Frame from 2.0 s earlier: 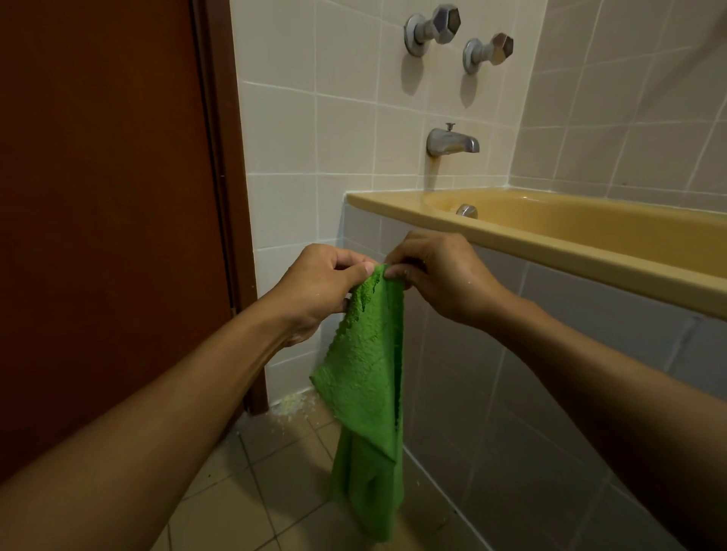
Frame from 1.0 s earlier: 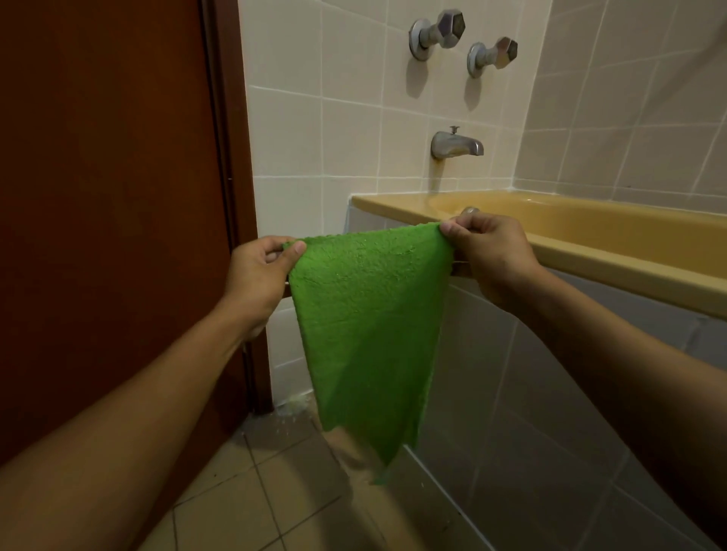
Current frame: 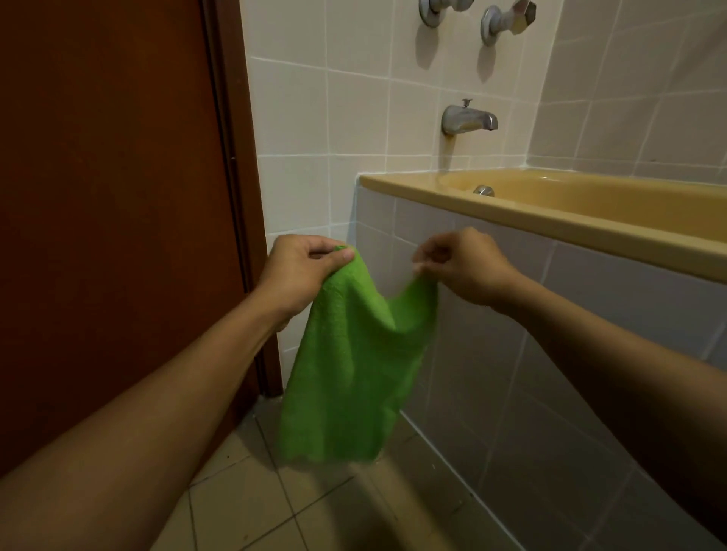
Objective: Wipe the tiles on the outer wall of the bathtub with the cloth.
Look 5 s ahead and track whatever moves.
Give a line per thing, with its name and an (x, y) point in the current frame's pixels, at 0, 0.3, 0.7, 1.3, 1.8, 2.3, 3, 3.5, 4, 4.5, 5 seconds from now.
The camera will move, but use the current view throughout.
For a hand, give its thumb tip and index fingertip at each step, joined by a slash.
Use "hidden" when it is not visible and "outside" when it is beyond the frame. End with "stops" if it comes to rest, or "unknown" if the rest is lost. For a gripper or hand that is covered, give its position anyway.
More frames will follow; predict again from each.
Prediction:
green cloth: (352, 364) (335, 388) (399, 355) (386, 334) (413, 316) (406, 309) (396, 375) (389, 375) (376, 371) stops
left hand: (350, 254)/(352, 251) (372, 260)/(358, 257) (375, 274)/(379, 276) (377, 316)/(377, 318) (315, 354)/(314, 358) (267, 316)/(273, 316) (299, 324)/(289, 328) (305, 346)/(291, 350) (368, 300)/(369, 298) (368, 295)/(371, 295) (364, 297)/(376, 291)
right hand: (417, 269)/(416, 262) (373, 274)/(368, 268) (398, 243)/(394, 244) (431, 198)/(435, 199) (474, 177)/(478, 179) (474, 186)/(479, 187) (436, 259)/(449, 257) (441, 265)/(456, 268) (391, 288)/(398, 286) (390, 291)/(383, 293) (383, 293)/(380, 287)

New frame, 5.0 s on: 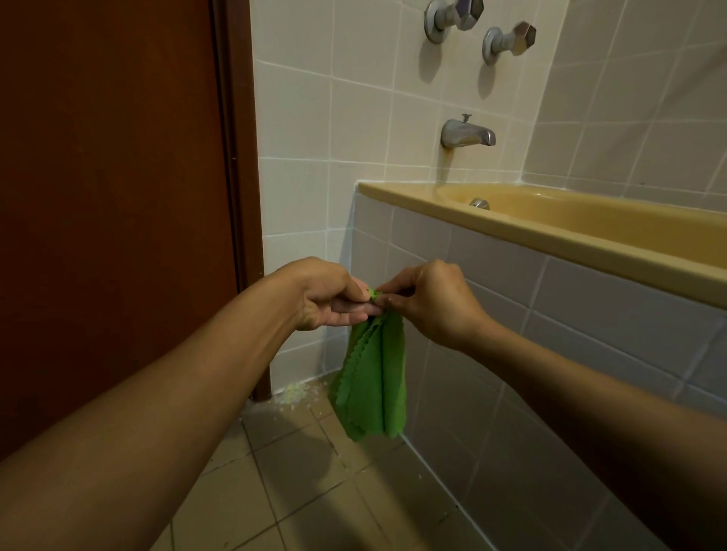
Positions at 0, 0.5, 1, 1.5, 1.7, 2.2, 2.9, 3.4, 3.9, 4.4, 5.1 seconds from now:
green cloth: (373, 375) (380, 376) (383, 351) (443, 329) (443, 329) (434, 335) (427, 338) (402, 326) (385, 312) (402, 327) (379, 315)
left hand: (359, 302)/(371, 297) (385, 289)/(384, 286) (400, 277)/(390, 273) (418, 322)/(416, 300) (429, 303)/(425, 278) (426, 297)/(416, 305) (409, 342)/(412, 328) (355, 324)/(354, 313) (336, 285)/(324, 276) (335, 317)/(355, 307) (340, 262)/(328, 224)
right hand: (378, 299)/(376, 294) (405, 279)/(395, 288) (408, 270)/(406, 271) (457, 235)/(449, 236) (455, 240)/(448, 239) (448, 239)/(445, 233) (443, 242)/(441, 236) (442, 244)/(441, 240) (457, 240)/(452, 244) (448, 242)/(447, 243) (454, 268)/(458, 265)

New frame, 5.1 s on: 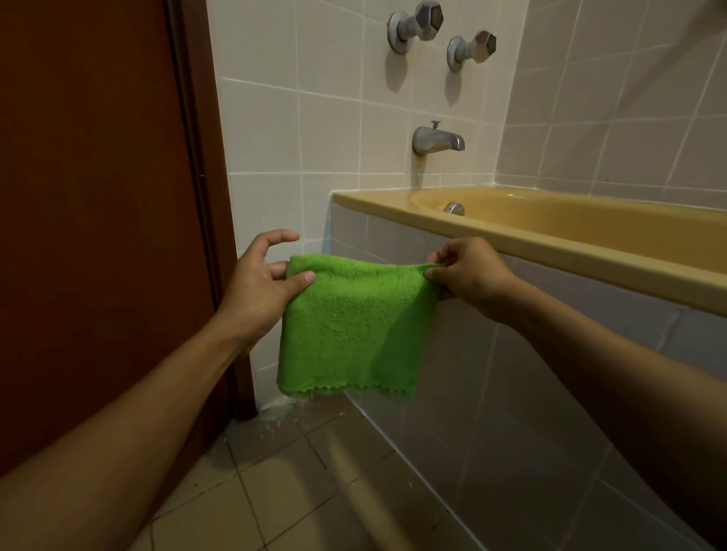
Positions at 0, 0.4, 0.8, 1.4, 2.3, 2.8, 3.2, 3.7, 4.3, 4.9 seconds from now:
green cloth: (354, 326) (332, 370) (351, 346) (363, 316) (355, 336) (384, 321) (384, 310) (388, 339) (498, 370) (686, 472)
left hand: (311, 276)/(297, 237) (364, 301)/(345, 224) (335, 320)/(342, 301) (302, 266)/(308, 260) (353, 256)/(356, 243) (363, 243)/(368, 250) (379, 280)/(378, 271) (397, 318)/(398, 304) (491, 342)/(497, 332) (613, 418)/(629, 408)
right hand: (427, 274)/(430, 271) (358, 288)/(353, 275) (375, 262)/(375, 267) (419, 236)/(411, 244) (370, 250)/(364, 249) (388, 238)/(389, 240) (422, 231)/(416, 225) (410, 289)/(415, 293) (542, 340)/(508, 333) outside/(715, 447)

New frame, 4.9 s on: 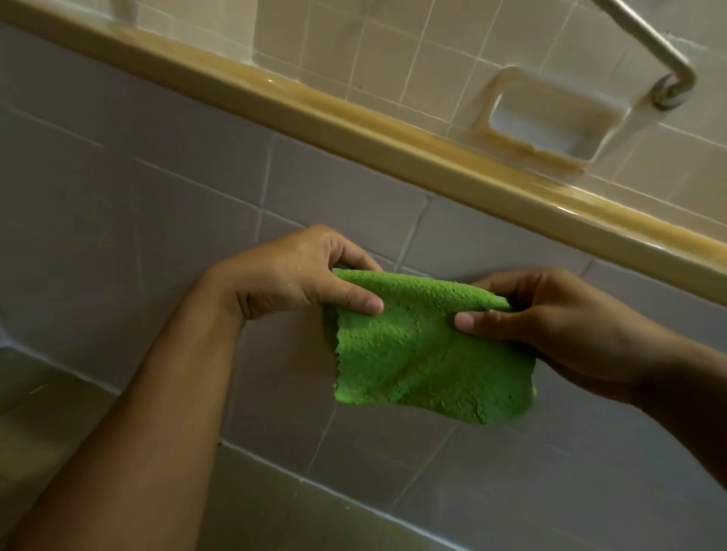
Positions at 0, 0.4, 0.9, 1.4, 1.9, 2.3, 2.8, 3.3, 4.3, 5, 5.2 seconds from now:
green cloth: (429, 347) (615, 387) outside outside outside outside outside outside outside outside outside
left hand: (378, 313)/(389, 300) (563, 329)/(562, 305) outside outside outside outside outside outside outside outside (690, 285)/(695, 250)
right hand: (469, 328)/(445, 318) (687, 387)/(629, 339) outside outside outside outside outside outside outside outside outside

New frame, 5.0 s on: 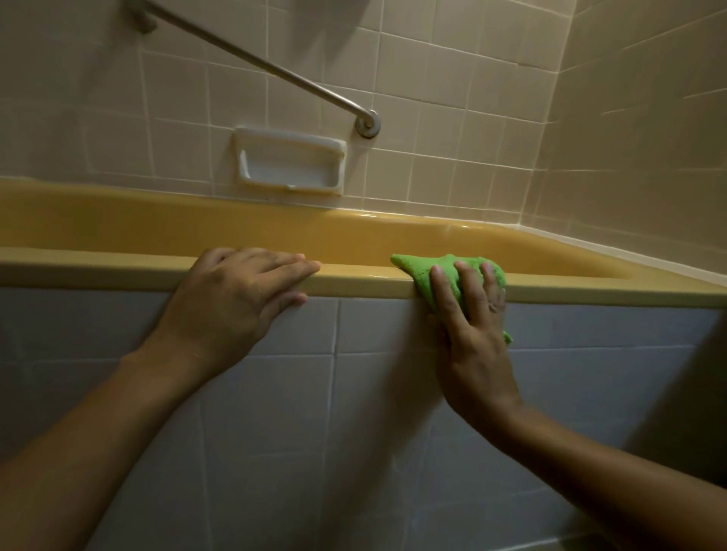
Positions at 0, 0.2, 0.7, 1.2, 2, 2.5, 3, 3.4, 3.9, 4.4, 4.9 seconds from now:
green cloth: (449, 279) (394, 276) (327, 285) (263, 282) (212, 305) (46, 282) (57, 290) outside outside outside outside
left hand: (299, 292)/(312, 262) (257, 291)/(270, 260) (169, 287)/(187, 257) (62, 291)/(75, 247) (14, 307)/(31, 242) outside outside outside outside outside outside
right hand: (450, 322)/(443, 268) (390, 317)/(381, 262) (340, 301)/(330, 252) (257, 323)/(267, 253) (220, 349)/(206, 253) (31, 302)/(26, 247) (74, 327)/(33, 246) outside outside outside outside

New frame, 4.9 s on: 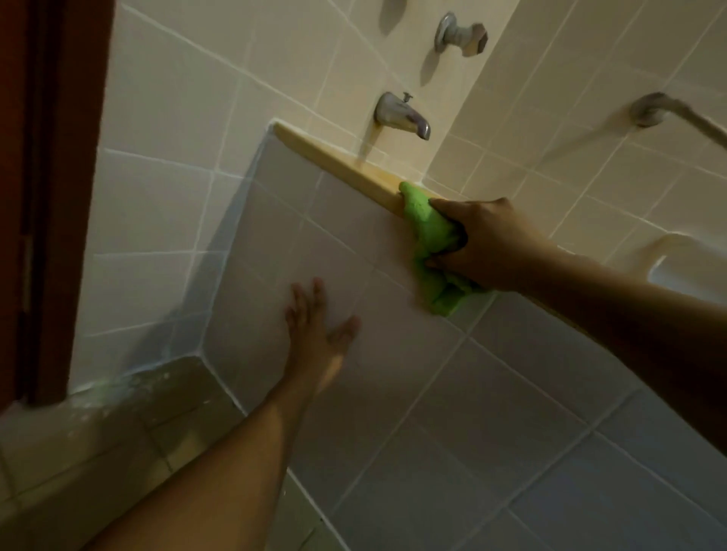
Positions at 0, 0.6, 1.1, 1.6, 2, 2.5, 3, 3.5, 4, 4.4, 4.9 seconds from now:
green cloth: (437, 248) (420, 239) (386, 218) (304, 167) (287, 155) (323, 182) (253, 272) (253, 275) (260, 362) (220, 381) (196, 384)
left hand: (359, 320)/(312, 282) (344, 323)/(307, 276) (316, 312)/(288, 258) (315, 310)/(280, 256) (303, 319)/(281, 269) (266, 311)/(266, 282) (223, 219)/(243, 234) (220, 221)/(220, 214) (260, 326)/(251, 322) (236, 294)/(232, 301) (161, 277)/(146, 272)
right hand: (424, 259)/(429, 197) (416, 253)/(415, 202) (378, 222)/(382, 182) (295, 165)/(309, 153) (278, 156)/(275, 123) (343, 201)/(309, 184) (255, 268)/(265, 244) (305, 256)/(302, 264) (279, 283)/(275, 294) (256, 307)/(265, 302) (269, 306)/(273, 321)

